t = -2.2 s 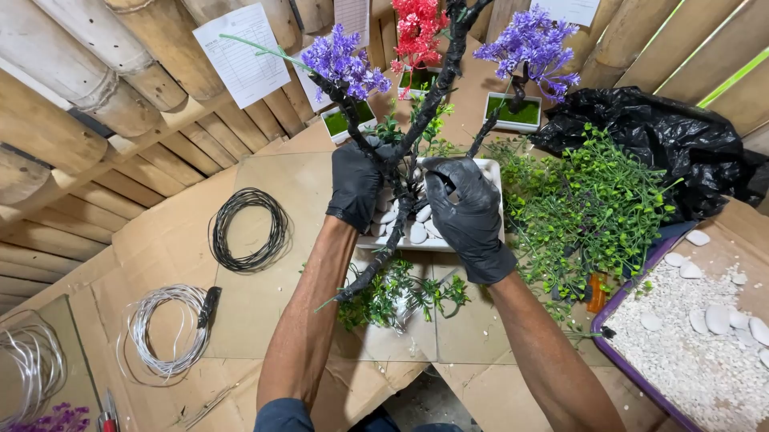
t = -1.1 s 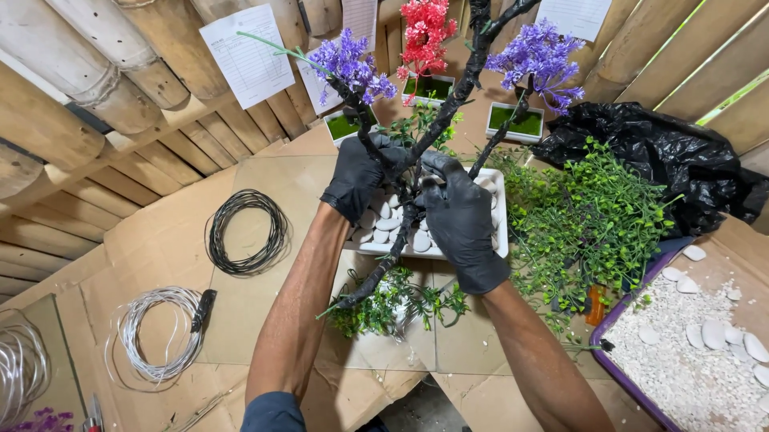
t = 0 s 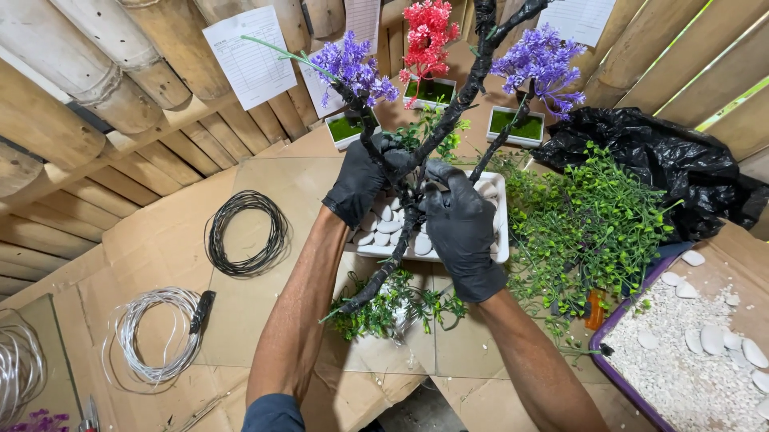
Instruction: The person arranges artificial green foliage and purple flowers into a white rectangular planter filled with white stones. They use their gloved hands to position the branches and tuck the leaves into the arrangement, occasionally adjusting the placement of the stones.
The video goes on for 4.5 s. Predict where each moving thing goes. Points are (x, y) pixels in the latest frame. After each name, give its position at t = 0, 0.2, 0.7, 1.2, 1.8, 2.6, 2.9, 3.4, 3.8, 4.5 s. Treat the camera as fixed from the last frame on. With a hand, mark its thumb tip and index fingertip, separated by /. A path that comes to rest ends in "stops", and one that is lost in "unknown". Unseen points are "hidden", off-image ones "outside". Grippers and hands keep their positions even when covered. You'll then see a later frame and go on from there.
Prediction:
left hand: (406, 158)/(402, 164) (404, 157)/(400, 161) (406, 152)/(405, 154) (404, 150)/(405, 154) (410, 159)/(409, 163) (419, 174)/(419, 174) (418, 176)/(419, 174) (412, 184)/(416, 176) (398, 169)/(396, 160) (363, 179)/(356, 159)
right hand: (435, 180)/(433, 161) (435, 176)/(440, 161) (423, 170)/(434, 162) (421, 168)/(432, 161) (423, 172)/(432, 165) (421, 170)/(431, 163) (422, 170)/(432, 162) (423, 170)/(433, 162) (435, 178)/(437, 169) (445, 199)/(441, 190)

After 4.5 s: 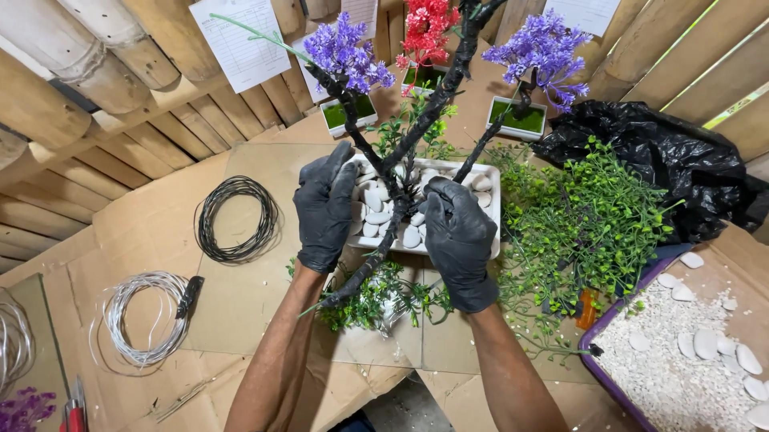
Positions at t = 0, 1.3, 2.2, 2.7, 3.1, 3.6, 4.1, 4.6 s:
left hand: (351, 167)/(344, 146) (343, 168)/(339, 149) (362, 177)/(353, 158) (373, 177)/(364, 157) (367, 173)/(352, 155) (361, 175)/(353, 160) stops
right hand: (434, 190)/(431, 181) (416, 199)/(416, 189) (416, 201)/(414, 190) (455, 189)/(466, 173) (492, 183)/(488, 160) (462, 185)/(470, 170) (463, 214)/(481, 170) (445, 212)/(478, 170)

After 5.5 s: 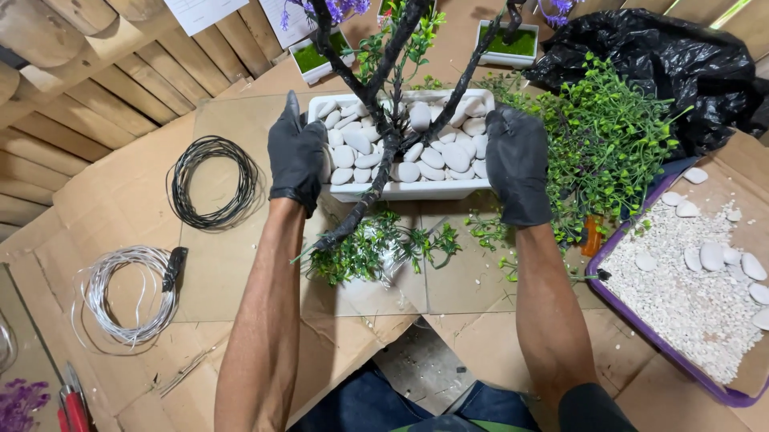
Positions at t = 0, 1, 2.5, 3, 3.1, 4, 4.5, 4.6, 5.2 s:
small green artificial leaf sprig: (439, 244) (439, 244) (439, 244) (439, 244) (439, 244) (444, 216) (479, 194) (489, 193) (502, 127)
left hand: (327, 124)/(303, 94) (324, 126)/(316, 104) stops
right hand: (493, 110)/(488, 112) (491, 117)/(483, 126) (490, 111)/(484, 109) (496, 172)/(502, 153) (497, 183)/(500, 165) (452, 226)/(447, 227) (453, 218)/(443, 204) (446, 191)/(454, 198) (460, 138)/(465, 134)

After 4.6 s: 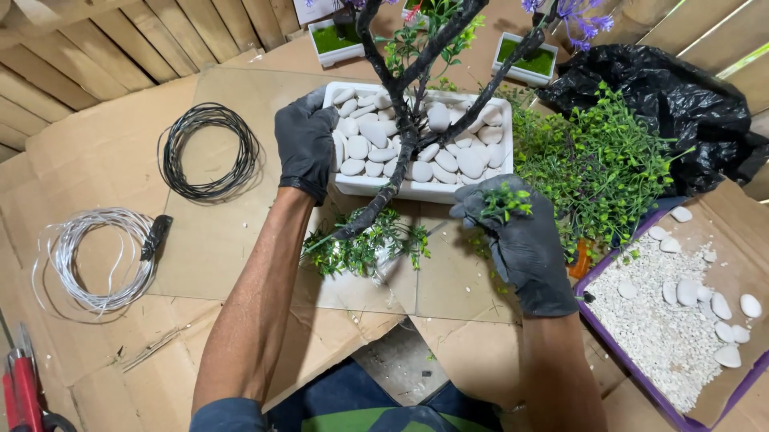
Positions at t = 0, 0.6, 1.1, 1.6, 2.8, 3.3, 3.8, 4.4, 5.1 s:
white rectangular planter with stones and artificial tree: (418, 142) (417, 142) (419, 143) (418, 145) (437, 139) (435, 137) (436, 141) (439, 145) (444, 144)
small green artificial leaf sprig: (503, 204) (521, 140) (552, 111) (539, 104) (490, 65) (476, 54) (462, 55) (464, 52) (452, 53)
left hand: (346, 109)/(341, 89) (345, 110)/(339, 90) (342, 110)/(337, 88) (341, 111)/(335, 91) (367, 74)/(364, 100) (401, 107)/(399, 131) (398, 109)/(400, 134) (406, 111)/(408, 133) (408, 112)/(406, 146)
right hand: (465, 196)/(471, 204) (481, 145)/(486, 142) (512, 121)/(515, 114) (502, 104)/(506, 99) (471, 72)/(470, 68) (470, 77)/(463, 68) (461, 85)/(450, 74) (452, 86)/(455, 84) (456, 74)/(446, 75)

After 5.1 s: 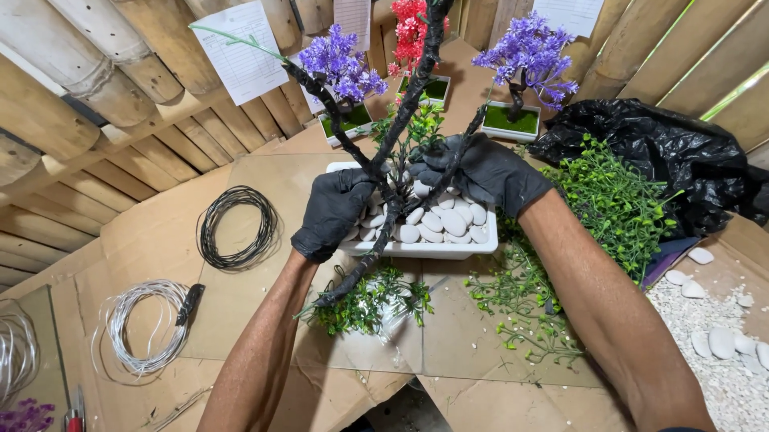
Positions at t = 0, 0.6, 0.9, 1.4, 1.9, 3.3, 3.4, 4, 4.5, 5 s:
white rectangular planter with stones and artificial tree: (411, 210) (400, 210) (393, 210) (395, 212) stops
small green artificial leaf sprig: (425, 130) (495, 125) (494, 139) (437, 140) (427, 149) (440, 148) (441, 147) (439, 147) (434, 151) (427, 153)
left hand: (378, 186)/(377, 215) (371, 188)/(369, 214) (366, 184)/(367, 207) (367, 185)/(370, 199) (368, 184)/(371, 199) (369, 181)/(374, 193) stops
right hand: (427, 148)/(421, 148) (477, 155)/(484, 148) (457, 161)/(464, 176) (419, 160)/(419, 180) (415, 163)/(420, 177) (429, 158)/(447, 152) (433, 158)/(450, 151) (432, 161)/(449, 152) (435, 160)/(443, 157) (418, 168)/(425, 159)

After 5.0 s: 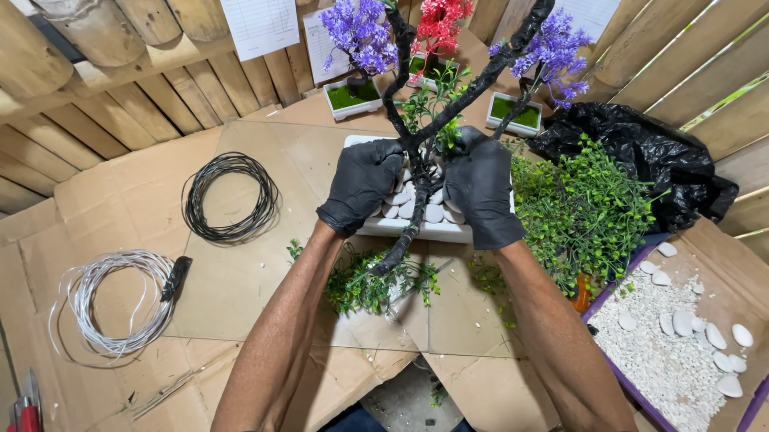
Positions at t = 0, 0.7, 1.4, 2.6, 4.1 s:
small green artificial leaf sprig: (448, 134) (448, 129) (452, 133) (447, 123) (452, 119)
right hand: (438, 149)/(446, 140) (432, 147)/(448, 142) (443, 151)/(449, 149) (439, 143)/(443, 144) (445, 182)/(439, 153)

